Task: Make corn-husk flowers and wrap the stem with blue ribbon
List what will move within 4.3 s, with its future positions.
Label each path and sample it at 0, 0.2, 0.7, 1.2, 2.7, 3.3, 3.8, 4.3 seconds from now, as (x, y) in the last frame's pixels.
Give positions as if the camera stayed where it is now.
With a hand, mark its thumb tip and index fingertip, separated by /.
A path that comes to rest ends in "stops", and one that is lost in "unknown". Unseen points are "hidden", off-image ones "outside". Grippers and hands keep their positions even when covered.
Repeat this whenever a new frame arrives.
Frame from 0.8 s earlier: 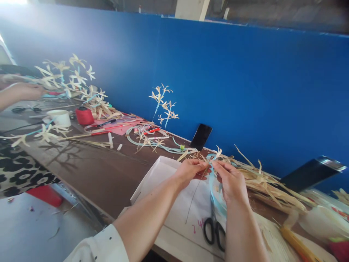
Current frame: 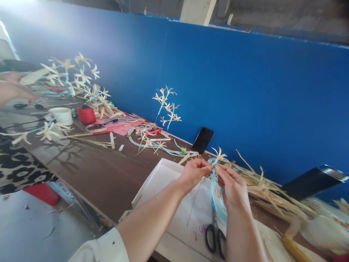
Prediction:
left hand: (214, 166)/(210, 168) (214, 167)/(210, 169) (216, 168)/(210, 171) (219, 171)/(216, 174) (216, 171)/(214, 173) (215, 170)/(211, 173) (210, 170)/(208, 173) (212, 172)/(211, 174)

